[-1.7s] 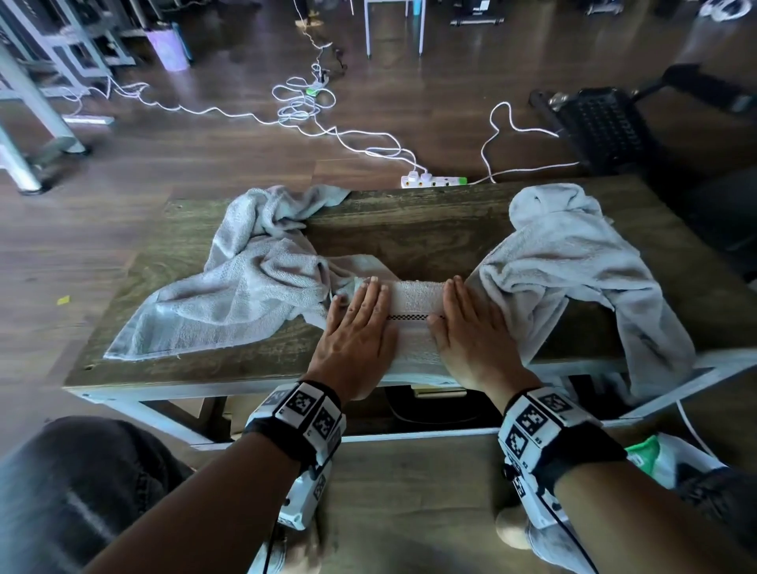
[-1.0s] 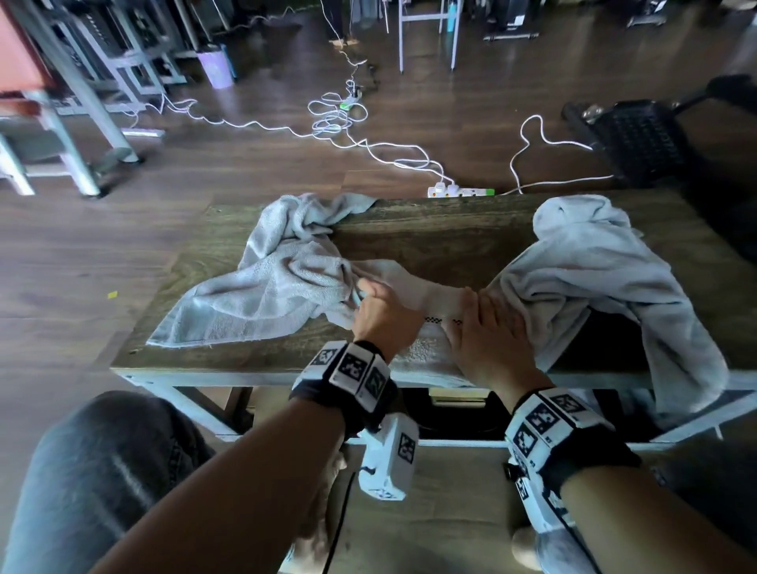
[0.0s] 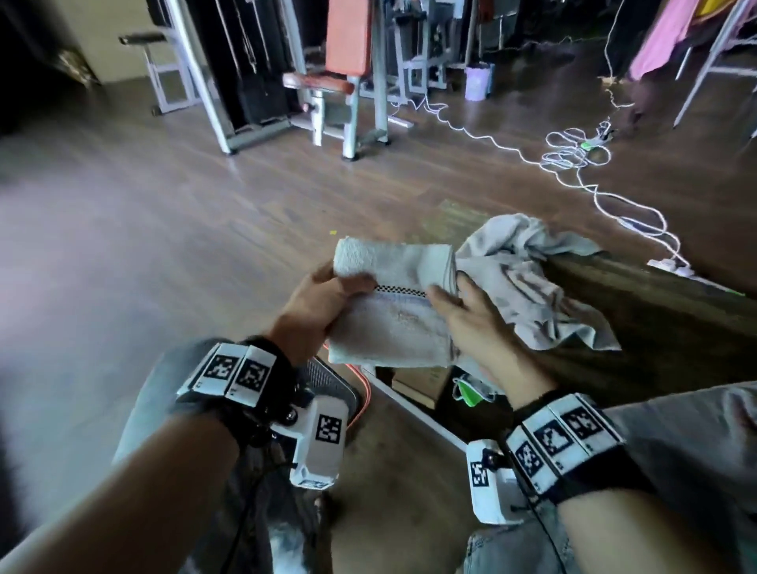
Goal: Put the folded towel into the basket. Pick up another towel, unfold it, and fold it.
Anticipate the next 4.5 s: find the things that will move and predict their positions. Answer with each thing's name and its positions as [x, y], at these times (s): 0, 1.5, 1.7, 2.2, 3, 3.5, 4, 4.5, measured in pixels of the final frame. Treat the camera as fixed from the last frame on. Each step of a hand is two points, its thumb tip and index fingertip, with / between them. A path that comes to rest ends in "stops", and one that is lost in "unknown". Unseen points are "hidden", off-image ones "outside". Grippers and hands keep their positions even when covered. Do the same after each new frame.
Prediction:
folded grey towel with checkered stripe: [393, 303] [248, 444] [248, 446] [260, 431] hidden hidden hidden hidden
light grey towel with checkered stripe: [532, 302] [532, 302] [532, 302] [532, 302] [532, 302] [480, 285] [546, 290] [579, 309]
left hand: [381, 287]/[378, 275] [238, 455]/[236, 465] [239, 456]/[240, 464] [259, 387]/[265, 389] [465, 283]/[467, 295] [554, 316]/[549, 316] [515, 277]/[503, 261] [557, 268]/[539, 246]
right hand: [428, 283]/[428, 272] [267, 435]/[263, 431] [270, 433]/[267, 429] [290, 364]/[288, 372] [495, 287]/[496, 294] [575, 349]/[566, 336] [655, 321]/[669, 299] outside

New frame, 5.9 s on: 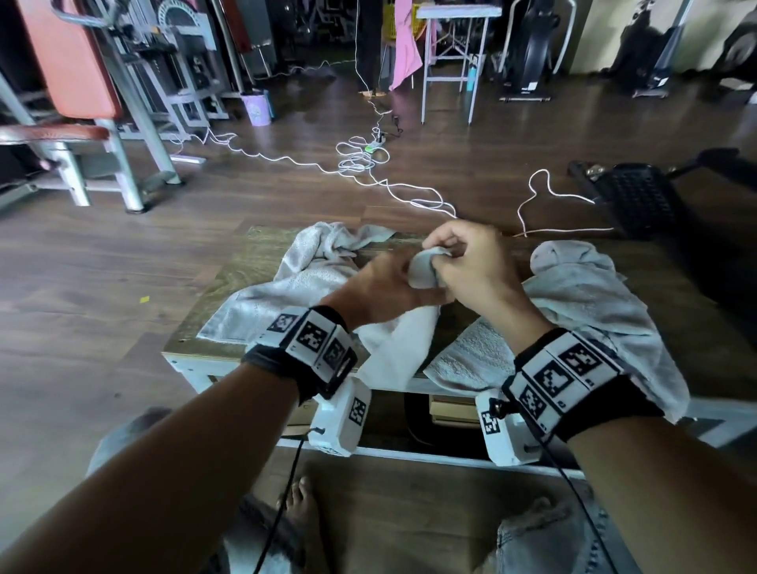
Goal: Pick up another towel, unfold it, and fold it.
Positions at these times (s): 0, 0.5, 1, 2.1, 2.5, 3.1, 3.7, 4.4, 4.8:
light grey towel with checkered stripe: [384, 331] [394, 309] [409, 311] [397, 328] [407, 314] [399, 309] [387, 318] [413, 336] [426, 339]
left hand: [444, 287]/[431, 276] [399, 275]/[395, 273] [390, 251]/[391, 260] [387, 280]/[403, 275] [342, 284]/[351, 292] [355, 282]/[344, 274] [383, 274]/[365, 283] [413, 299]/[399, 310] [426, 312]/[415, 319]
right hand: [441, 259]/[424, 248] [426, 286]/[416, 251] [426, 275]/[431, 267] [445, 282]/[450, 254] [489, 269]/[482, 258] [456, 281]/[455, 295] [435, 278]/[430, 295] [449, 286]/[448, 291] [443, 289]/[440, 295]

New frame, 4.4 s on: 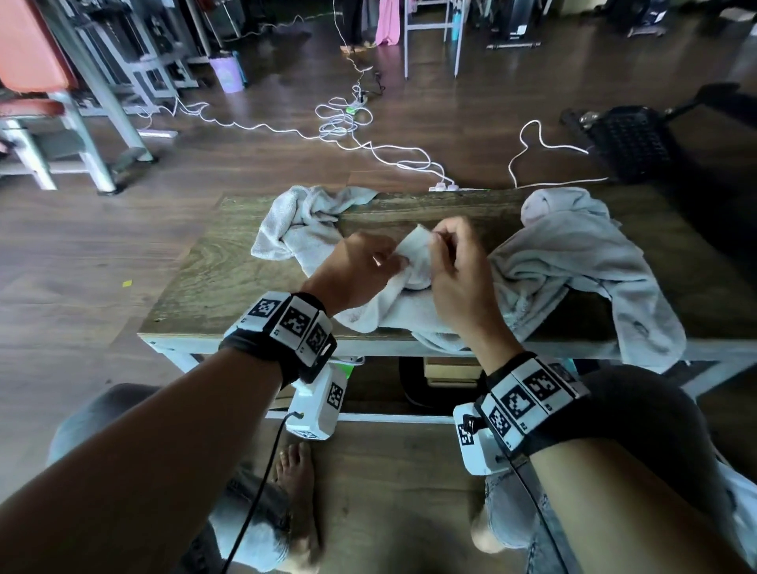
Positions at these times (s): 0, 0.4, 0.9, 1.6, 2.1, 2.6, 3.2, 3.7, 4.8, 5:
light grey towel with checkered stripe: [406, 302] [422, 303] [420, 288] [408, 309] [448, 267] [432, 95] [427, 93] [417, 117] [443, 202] [438, 238]
left hand: [396, 258]/[380, 270] [410, 270]/[400, 279] [316, 259]/[315, 263] [367, 305]/[363, 297] [405, 232]/[384, 234] [382, 51]/[374, 70] [346, 38]/[351, 53] [348, 70]/[353, 80] [344, 201]/[348, 210] [335, 236]/[344, 241]
right hand: [433, 241]/[432, 246] [426, 243]/[423, 250] [498, 234]/[496, 244] [456, 303]/[457, 313] [460, 214]/[469, 225] [508, 36]/[505, 39] [521, 21]/[514, 19] [502, 55]/[494, 54] [570, 176]/[562, 179] [582, 226]/[564, 226]

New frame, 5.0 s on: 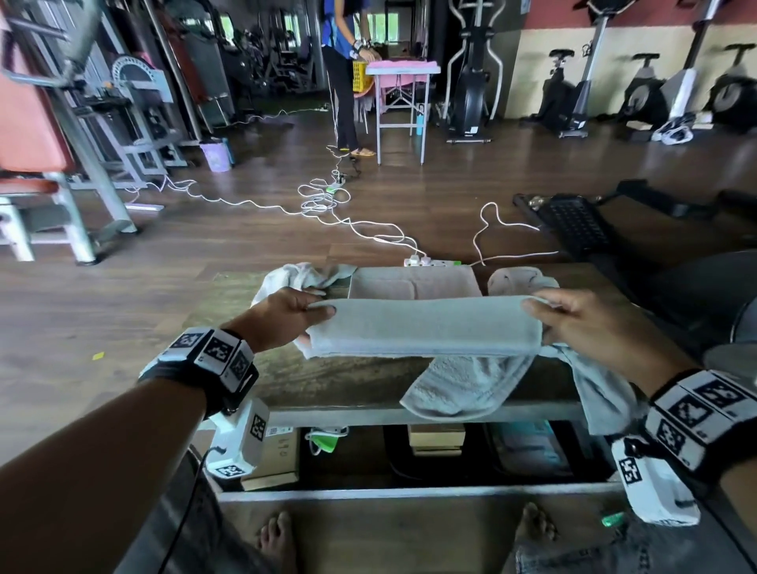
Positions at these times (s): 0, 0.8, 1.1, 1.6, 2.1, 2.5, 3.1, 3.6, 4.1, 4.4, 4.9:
light grey towel with checkered stripe: [420, 317] [426, 354] [416, 340] [415, 351] [416, 339] stops
left hand: [330, 315]/[338, 319] [336, 292]/[341, 293] [345, 272]/[343, 272] [355, 293]/[353, 291] [422, 311]/[418, 293] [432, 309]/[423, 308] [427, 292]/[427, 291] [421, 283]/[419, 284] [419, 281]/[418, 278] [417, 283]/[417, 282] [416, 285]/[413, 286]
right hand: [533, 308]/[520, 308] [510, 278]/[502, 283] [472, 259]/[474, 266] [452, 290]/[454, 292] [422, 311]/[417, 301] [435, 306]/[433, 286] [443, 287]/[441, 276] [441, 281]/[437, 276] [431, 281]/[428, 274] [429, 282]/[427, 276] [428, 285]/[426, 283]

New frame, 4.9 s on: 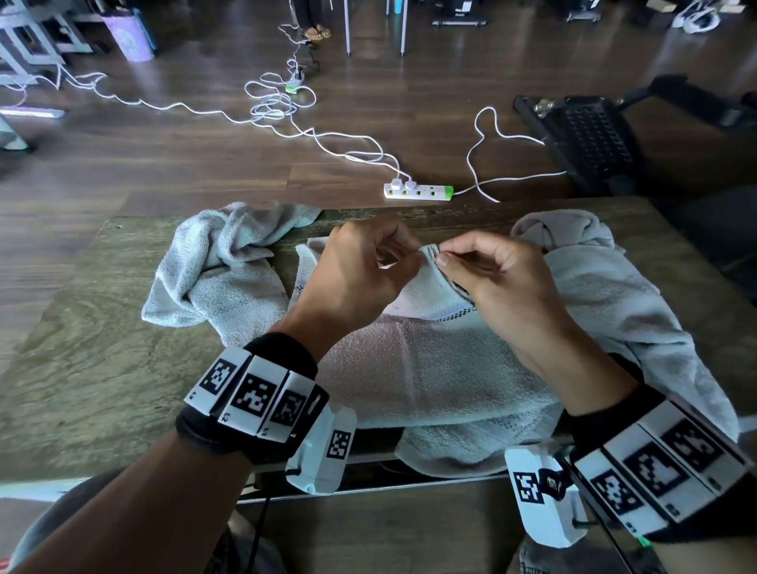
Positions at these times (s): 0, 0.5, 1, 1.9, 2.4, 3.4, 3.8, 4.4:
light grey towel with checkered stripe: [416, 360] [421, 359] [421, 359] [425, 336] [425, 342] [423, 302] [399, 418] [389, 361]
left hand: [418, 257]/[413, 259] [421, 257]/[416, 259] [429, 267]/[417, 266] [271, 285]/[247, 302] [228, 288]/[241, 301] [162, 313]/[160, 314] [214, 457]/[219, 446] [278, 316]/[279, 320]
right hand: [439, 258]/[436, 254] [430, 266]/[433, 256] [435, 256]/[433, 257] [592, 206]/[586, 202] [612, 226]/[607, 219] [680, 263]/[667, 276] [580, 394]/[572, 414] [484, 284]/[490, 292]

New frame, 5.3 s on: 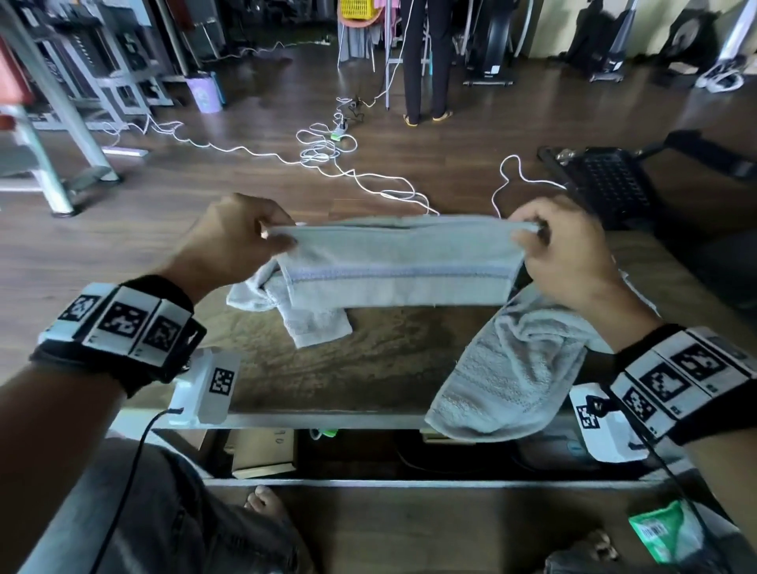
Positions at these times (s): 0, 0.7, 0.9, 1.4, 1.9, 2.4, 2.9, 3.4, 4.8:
light grey towel with checkered stripe: [400, 263] [376, 354] [377, 354] [374, 356] stops
left hand: [288, 245]/[289, 234] [287, 362]/[264, 405] [280, 366]/[261, 404] [265, 376]/[258, 365] [329, 358]/[352, 337] [371, 341]/[365, 310] [338, 340]/[331, 306] [299, 339]/[282, 312] [366, 348]/[366, 313]
right hand: [521, 234]/[515, 229] [487, 369]/[489, 383] [499, 363]/[498, 379] [483, 365]/[489, 360] [414, 354]/[402, 343] [378, 344]/[378, 316] [404, 337]/[409, 305] [405, 339]/[439, 305] [384, 349]/[385, 316]

